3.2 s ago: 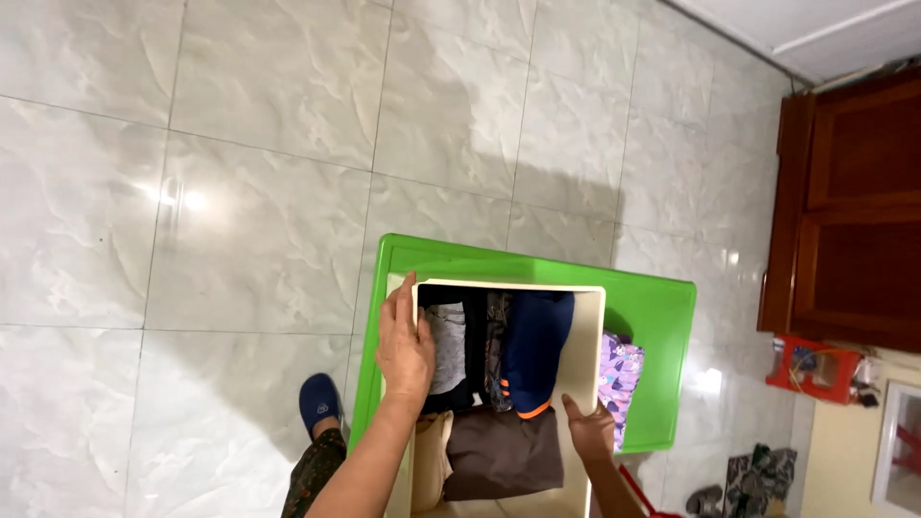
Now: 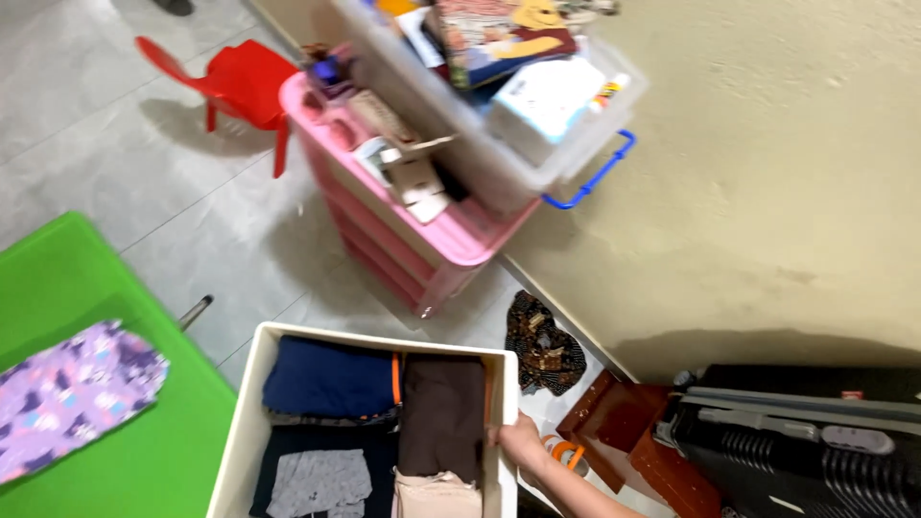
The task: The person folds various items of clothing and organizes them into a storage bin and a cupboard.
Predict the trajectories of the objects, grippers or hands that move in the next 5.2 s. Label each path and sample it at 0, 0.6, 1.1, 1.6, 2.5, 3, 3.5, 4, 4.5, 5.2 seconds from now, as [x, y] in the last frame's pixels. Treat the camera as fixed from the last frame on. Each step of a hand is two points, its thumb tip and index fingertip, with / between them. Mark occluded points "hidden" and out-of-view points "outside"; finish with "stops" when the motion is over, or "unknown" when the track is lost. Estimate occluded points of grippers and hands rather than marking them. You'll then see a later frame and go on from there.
cream plastic drawer with folded clothes: [371, 439] [537, 412] [537, 416] [540, 377] [511, 322] [511, 319] [512, 296] [503, 283] [496, 266] [477, 264]
right hand: [494, 447]/[501, 411] [635, 443]/[629, 423] [638, 462]/[632, 454] [606, 421]/[607, 420] [552, 366]/[561, 363] [561, 359]/[565, 355] [547, 332]/[548, 330] [515, 286]/[510, 293] [486, 272]/[473, 276] [543, 399]/[534, 400]

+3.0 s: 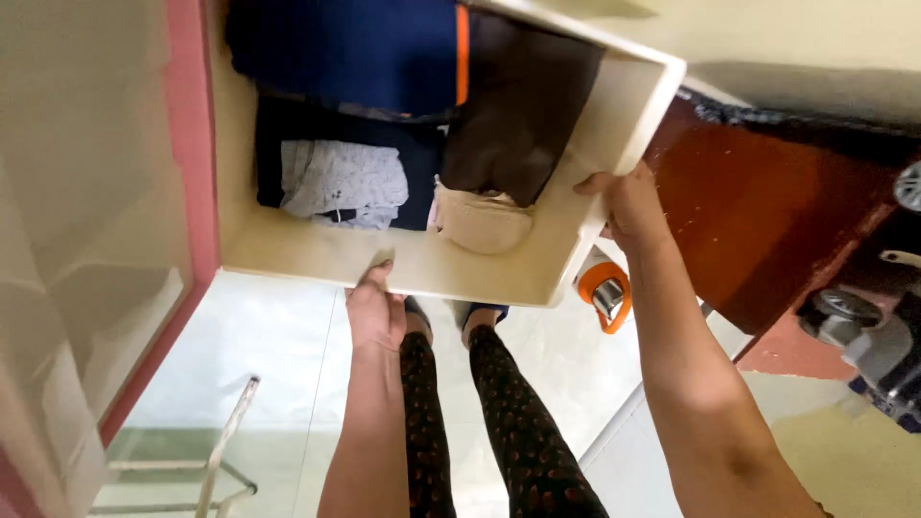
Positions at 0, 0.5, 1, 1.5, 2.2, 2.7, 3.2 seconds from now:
cream plastic drawer with folded clothes: [424, 144] [382, 119] [317, 126] [231, 92] [127, 172] [127, 172] hidden
left hand: [385, 270]/[366, 261] [289, 310]/[244, 302] [185, 324]/[160, 319] [186, 324]/[148, 319] [468, 455]/[451, 423] unknown
right hand: [580, 202]/[587, 168] [529, 162]/[530, 133] [370, 95]/[381, 82] [211, 148]/[218, 129] [561, 402]/[541, 379] outside outside

